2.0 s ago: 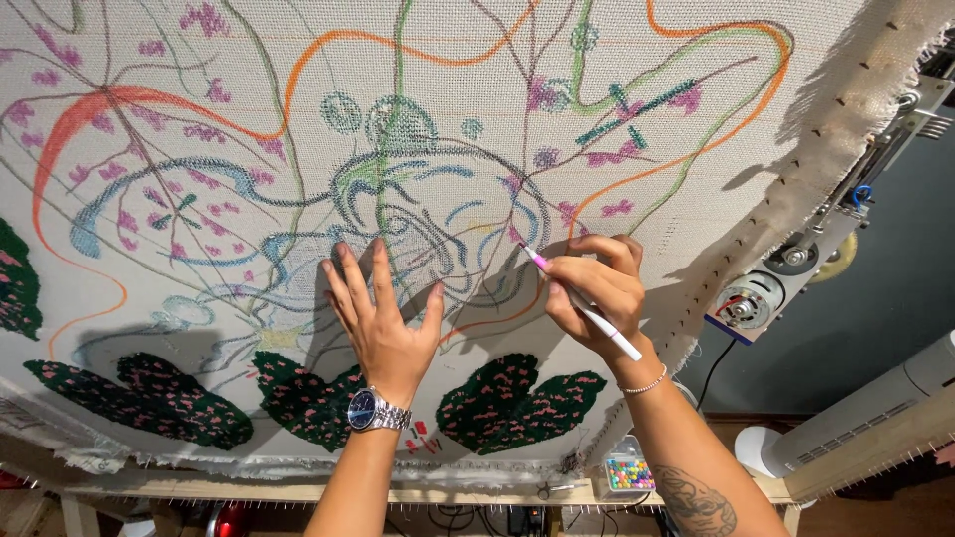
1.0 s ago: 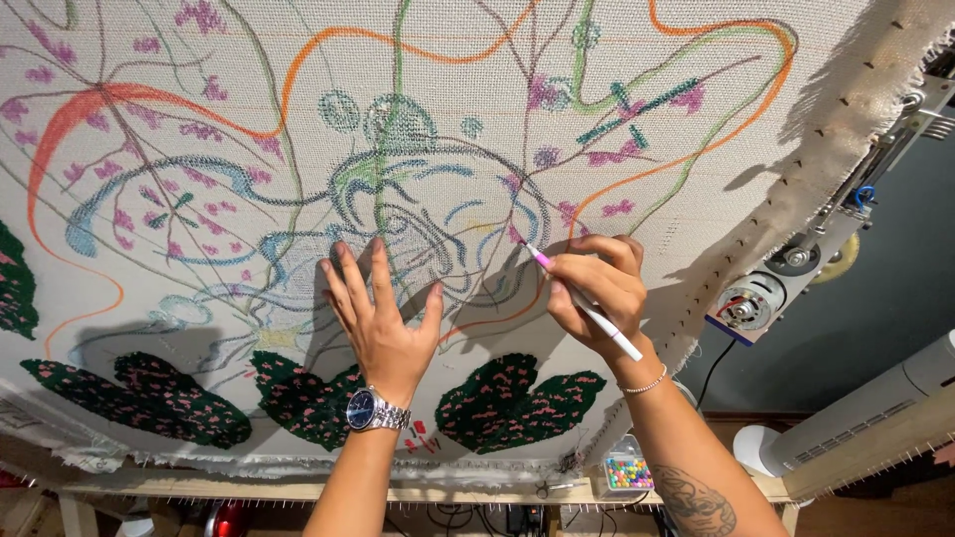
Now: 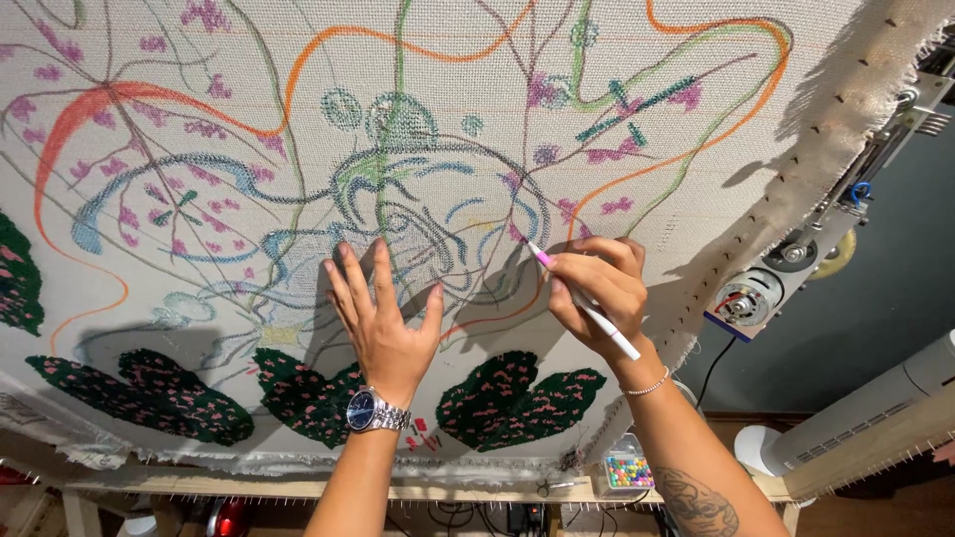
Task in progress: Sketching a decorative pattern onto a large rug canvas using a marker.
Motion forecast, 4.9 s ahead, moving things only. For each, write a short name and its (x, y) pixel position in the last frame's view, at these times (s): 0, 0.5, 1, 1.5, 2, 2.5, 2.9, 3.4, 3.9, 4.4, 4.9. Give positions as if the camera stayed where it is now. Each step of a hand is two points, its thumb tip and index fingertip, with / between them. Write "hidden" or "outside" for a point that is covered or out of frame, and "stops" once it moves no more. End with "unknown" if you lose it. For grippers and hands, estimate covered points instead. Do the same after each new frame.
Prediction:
white marker with pink collar: (585, 303) (583, 300) (584, 299) (582, 299) (584, 301) (646, 333) (621, 325) (570, 328) (568, 328) (569, 335) (571, 337)
left hand: (441, 291)/(379, 242) (440, 293)/(381, 242) (440, 294)/(381, 242) (440, 294)/(381, 245) (439, 294)/(381, 245) (435, 304)/(374, 258) (438, 314)/(377, 276) (464, 318)/(394, 277) (463, 325)/(397, 285) (467, 326)/(401, 284) (513, 319)/(478, 269)
right hand: (555, 275)/(554, 265) (554, 274)/(555, 263) (557, 275)/(558, 263) (555, 275)/(557, 262) (555, 277)/(554, 265) (631, 305)/(628, 293) (584, 303)/(592, 284) (544, 301)/(541, 288) (540, 300)/(539, 288) (542, 309)/(540, 294) (542, 310)/(541, 296)

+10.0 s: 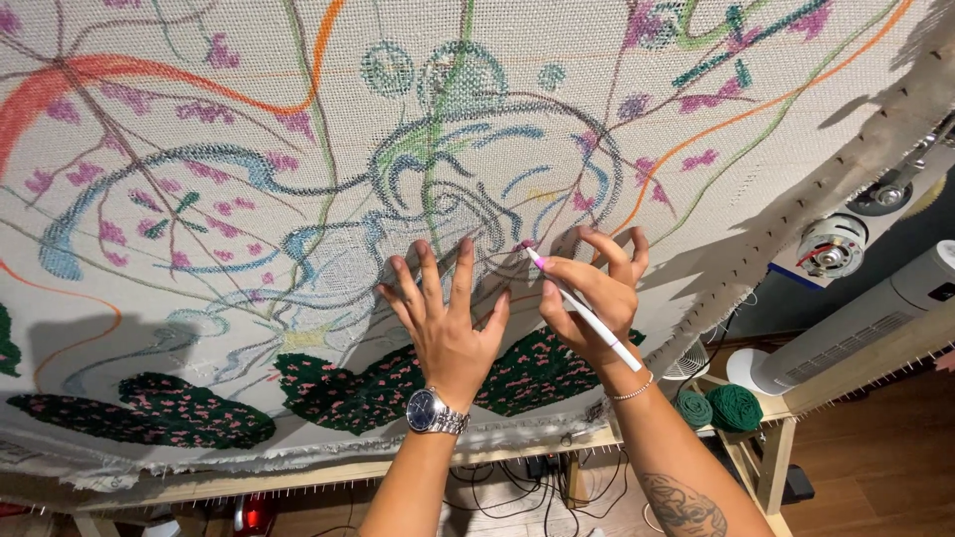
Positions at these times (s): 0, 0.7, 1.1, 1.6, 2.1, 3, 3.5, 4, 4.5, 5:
white marker with pink collar: (583, 309) (574, 313) (574, 313) (573, 313) (575, 313) (580, 311) (584, 313) (632, 313) (613, 298) (612, 295)
left hand: (507, 297)/(468, 244) (505, 300)/(466, 247) (505, 299)/(467, 247) (504, 297)/(465, 246) (504, 296)/(464, 244) (503, 297)/(465, 246) (502, 296)/(462, 246) (462, 297)/(404, 254) stops
right hand: (548, 280)/(547, 267) (536, 286)/(534, 271) (537, 287)/(536, 274) (536, 289)/(537, 275) (538, 287)/(539, 275) (545, 283)/(547, 270) (546, 285)/(546, 272) (600, 283)/(600, 267) (582, 268)/(579, 255) (580, 266)/(578, 254)

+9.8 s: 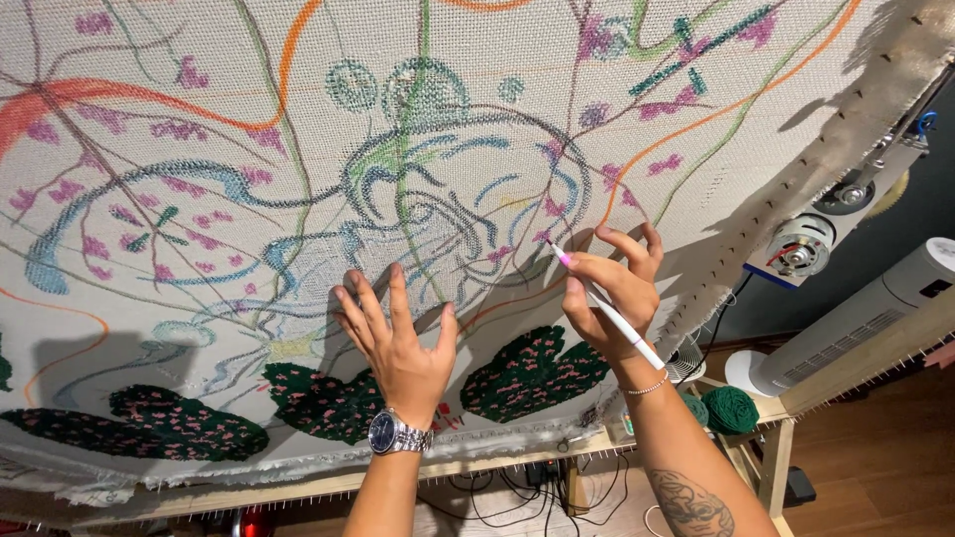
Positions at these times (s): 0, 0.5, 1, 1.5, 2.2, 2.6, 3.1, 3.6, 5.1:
white marker with pink collar: (606, 306) (604, 306) (609, 305) (600, 306) (604, 310) (586, 304) (577, 283) stops
left hand: (450, 309)/(396, 267) (450, 310)/(396, 266) (450, 310)/(396, 267) (450, 311)/(396, 267) (450, 311)/(397, 268) (444, 308)/(386, 268) (438, 304)/(376, 260) stops
right hand: (570, 276)/(572, 263) (571, 276)/(571, 264) (576, 275)/(575, 262) (564, 277)/(564, 265) (568, 281)/(568, 269) (554, 274)/(556, 259) (542, 251)/(542, 238) stops

